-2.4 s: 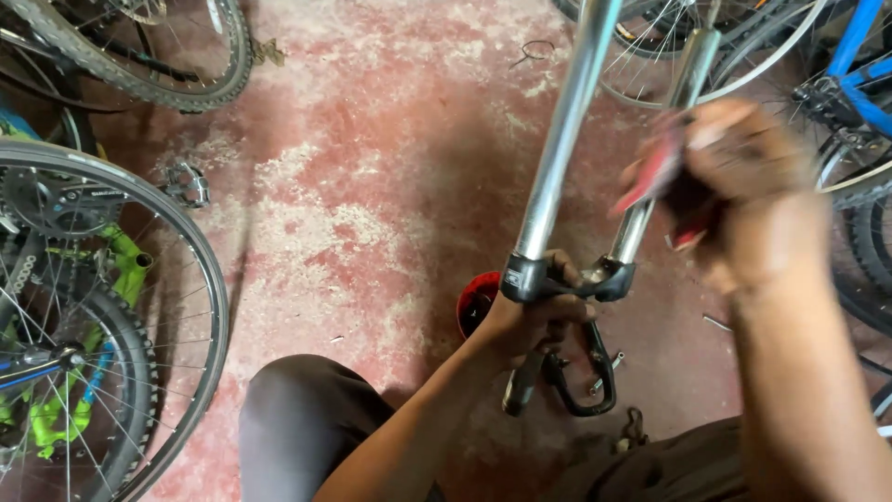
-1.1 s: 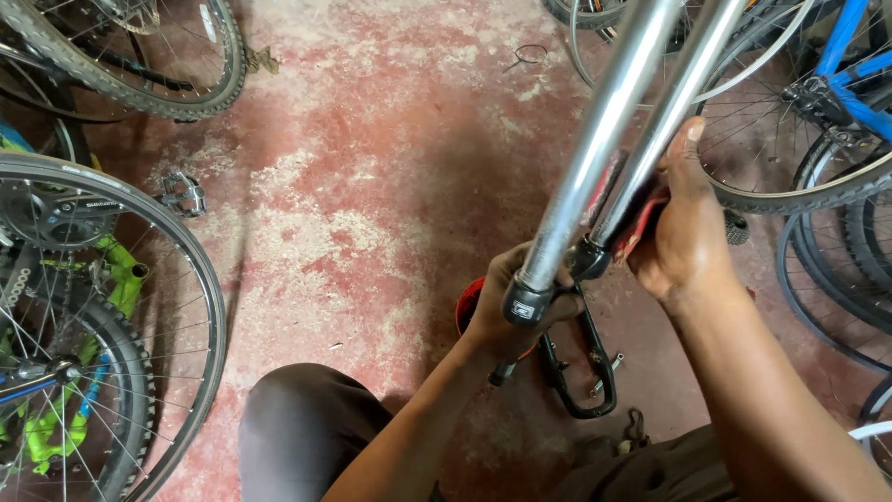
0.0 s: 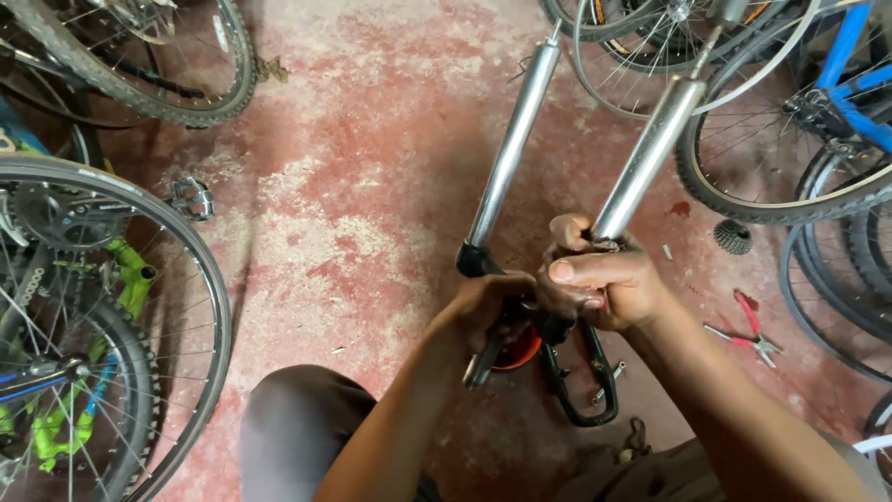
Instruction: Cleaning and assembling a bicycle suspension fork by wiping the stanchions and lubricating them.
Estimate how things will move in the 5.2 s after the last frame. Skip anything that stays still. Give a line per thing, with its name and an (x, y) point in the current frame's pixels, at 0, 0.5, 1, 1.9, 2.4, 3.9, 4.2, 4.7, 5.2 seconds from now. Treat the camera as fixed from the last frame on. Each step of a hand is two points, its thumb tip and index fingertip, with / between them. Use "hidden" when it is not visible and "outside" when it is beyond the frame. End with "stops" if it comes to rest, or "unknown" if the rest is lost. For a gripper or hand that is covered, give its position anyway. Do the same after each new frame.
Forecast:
suspension fork with silver stanchions and black crown: (557, 237) (549, 239) (558, 254) (544, 241) (544, 239) (521, 236) (521, 251) (527, 256) (544, 241)
red-backed piece of sandpaper: (592, 248) hidden hidden (606, 221) (595, 218) (590, 225) (575, 239) (586, 237) (583, 241)
left hand: (542, 290)/(528, 298) (536, 285)/(529, 294) (540, 293)/(530, 293) (528, 271)/(522, 276) (522, 266)/(525, 289) (515, 272)/(513, 286) (525, 274)/(540, 297) (534, 276)/(549, 301) (568, 270)/(555, 259)
right hand: (548, 274)/(580, 250) (580, 198)/(609, 214) (630, 190)/(662, 203) (557, 220)/(587, 228) (552, 218)/(570, 209) (544, 228)/(567, 225) (598, 172)/(541, 196) (617, 163)/(542, 193) (573, 186)/(568, 209)

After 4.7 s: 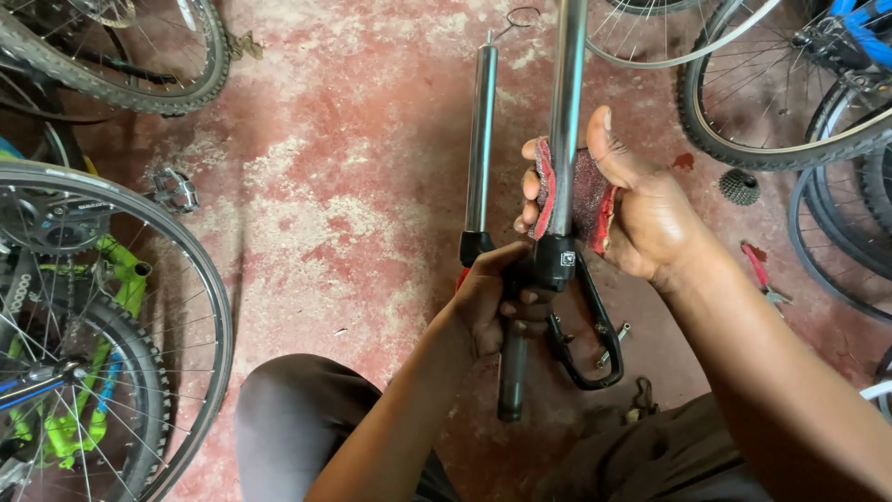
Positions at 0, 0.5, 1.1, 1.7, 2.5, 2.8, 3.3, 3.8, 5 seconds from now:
suspension fork with silver stanchions and black crown: (519, 223) (538, 207) (524, 213) (604, 221) (591, 247) (577, 252) (575, 250) (536, 282) (426, 220)
red-backed piece of sandpaper: (580, 198) (580, 203) (536, 197) (575, 259) (661, 208) (650, 210) (638, 239) (626, 268) (740, 127)
left hand: (529, 244)/(546, 270) (565, 235)/(551, 225) (528, 241)/(514, 238) (569, 296)/(547, 292) (558, 308)/(556, 291) (543, 297)/(542, 280) (549, 313)/(529, 244) (541, 259)/(534, 265) (415, 205)/(389, 213)
right hand: (610, 112)/(529, 153) (566, 144)/(563, 169) (582, 154)/(549, 172) (549, 172)/(594, 212) (670, 130)/(703, 156) (648, 124)/(660, 137) (607, 172)/(652, 197) (611, 264)/(618, 232) (748, 131)/(779, 102)

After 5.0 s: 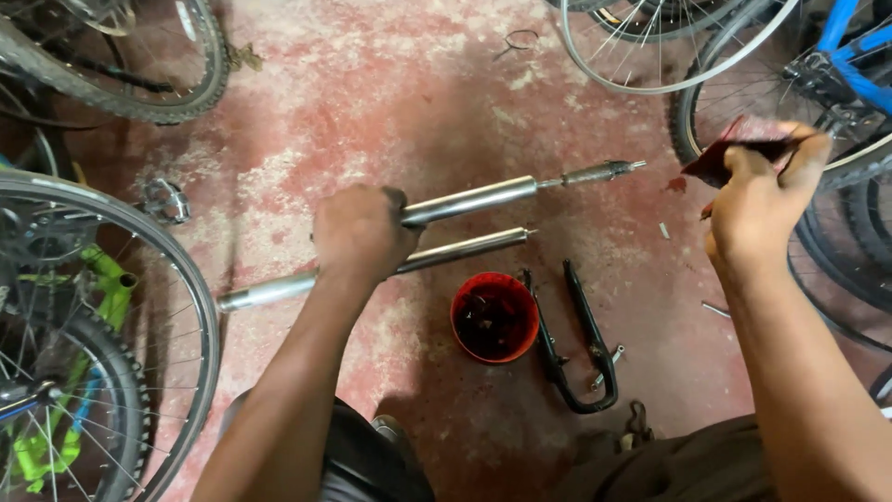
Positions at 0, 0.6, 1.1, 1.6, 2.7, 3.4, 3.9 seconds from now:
red-backed piece of sandpaper: (739, 151) (569, 234) (568, 237) (580, 244) (553, 220) (567, 211) (596, 194)
left hand: (415, 219)/(388, 227) (408, 233)/(405, 223) (403, 235)/(402, 225) (402, 238)/(406, 223) (393, 239)/(396, 225) (387, 239)/(397, 230) (397, 242)/(407, 227)
right hand: (746, 155)/(777, 127) (547, 249)/(575, 245) (559, 233)/(576, 228) (579, 214)/(564, 221) (544, 214)/(553, 208) (555, 202)/(550, 206) (593, 175)/(582, 191)

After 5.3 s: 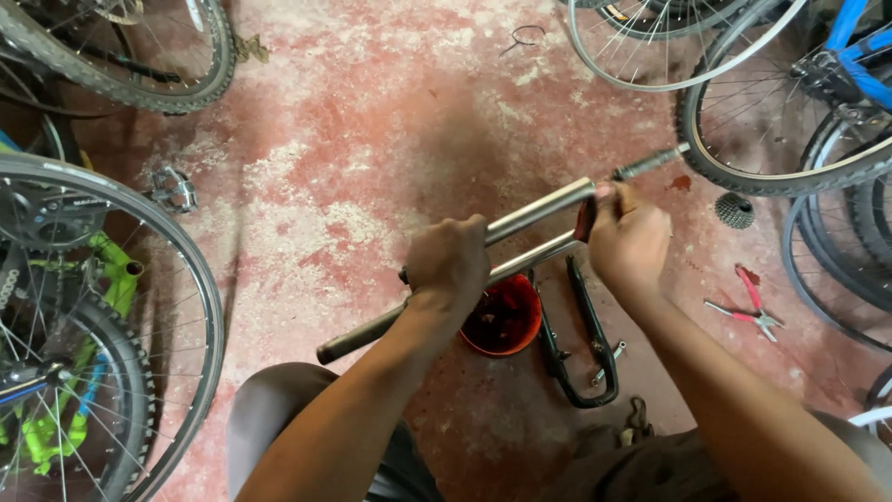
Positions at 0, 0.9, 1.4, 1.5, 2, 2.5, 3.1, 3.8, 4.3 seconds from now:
suspension fork with silver stanchions and black crown: (495, 251) (484, 248) (484, 244) (478, 246) (471, 247) (458, 241) (443, 233) (427, 230) (432, 232)
red-backed piece of sandpaper: (591, 213) (606, 206) (666, 161) (608, 204) (585, 225) (582, 227) (578, 228) (662, 222) (675, 169)
left hand: (478, 249)/(473, 247) (464, 245)/(460, 236) (458, 230)/(449, 234) (451, 242)/(447, 234) (441, 240)/(444, 235) (427, 230)/(432, 224) (408, 222)/(413, 215) (389, 212)/(394, 220) (396, 214)/(396, 222)
right hand: (598, 190)/(588, 199) (611, 197)/(600, 184) (660, 160)/(657, 139) (589, 195)/(592, 189) (587, 232)/(592, 230) (579, 226)/(593, 237) (576, 235)/(581, 216) (661, 141)/(637, 203) (714, 130)/(673, 134)

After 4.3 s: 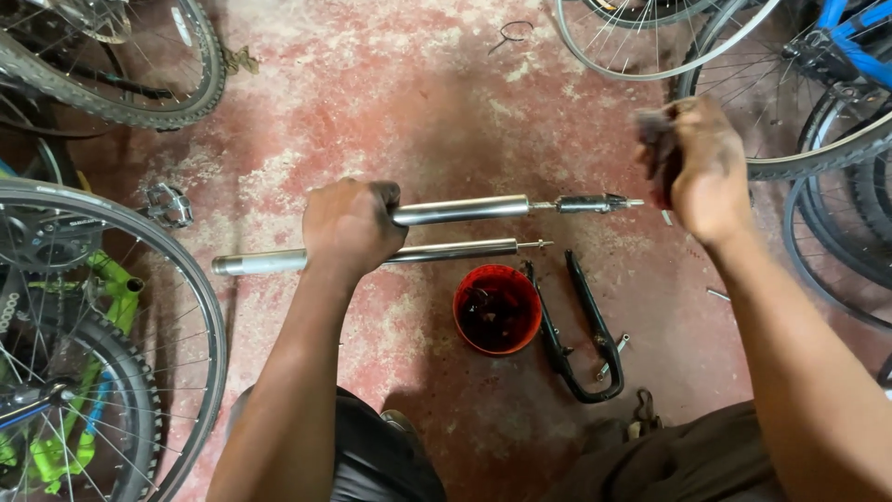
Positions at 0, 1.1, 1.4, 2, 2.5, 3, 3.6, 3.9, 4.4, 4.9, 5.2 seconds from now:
suspension fork with silver stanchions and black crown: (421, 233) (435, 233) (442, 238) (453, 240) (440, 233) (442, 229) (447, 239) (452, 235) (459, 235) (463, 217) (443, 210)
red-backed piece of sandpaper: (659, 156) (611, 202) (587, 207) (610, 252) (588, 260) (580, 232) (621, 208) (613, 231) (670, 152) (592, 206) (549, 236)
left hand: (383, 217)/(384, 225) (413, 213)/(410, 219) (414, 216)/(411, 224) (417, 230)/(425, 222) (401, 225)/(413, 209) (407, 218)/(409, 210) (408, 210)/(406, 221) (414, 213)/(409, 220) (442, 223)/(441, 221) (422, 171)/(417, 171) (413, 174)/(402, 193)
right hand: (695, 115)/(655, 121) (590, 186)/(591, 174) (558, 206)/(551, 173) (569, 238)/(590, 254) (560, 244)/(558, 255) (571, 223)/(570, 207) (615, 170)/(599, 177) (580, 218)/(563, 215) (685, 113)/(686, 120) (598, 182)/(582, 181) (539, 208)/(531, 203)

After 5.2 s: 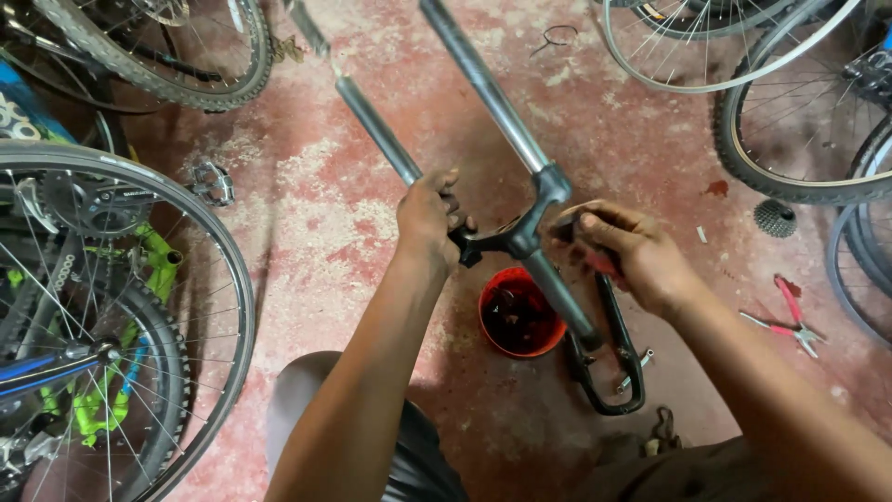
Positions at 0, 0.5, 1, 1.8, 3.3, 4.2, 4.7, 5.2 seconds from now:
suspension fork with silver stanchions and black crown: (481, 209) (479, 199) (464, 250) (442, 215) (451, 227) (521, 228) (530, 258) (527, 276)
red-backed piece of sandpaper: (585, 244) (556, 252) (545, 272) (553, 257) (534, 234) (568, 270) (589, 276) (556, 289)
left hand: (454, 172)/(442, 189) (466, 171)/(474, 204) (545, 217)/(530, 236) (528, 147)/(503, 174) (535, 156)/(503, 185) (505, 158)/(506, 196) (561, 197)/(554, 218) (562, 199)/(565, 243)
right hand: (578, 215)/(569, 210) (523, 273)/(533, 255) (541, 302)/(558, 276) (534, 245)/(543, 241) (536, 205)/(537, 217) (562, 254)/(572, 265) (554, 276)/(564, 259) (526, 285)/(532, 270)

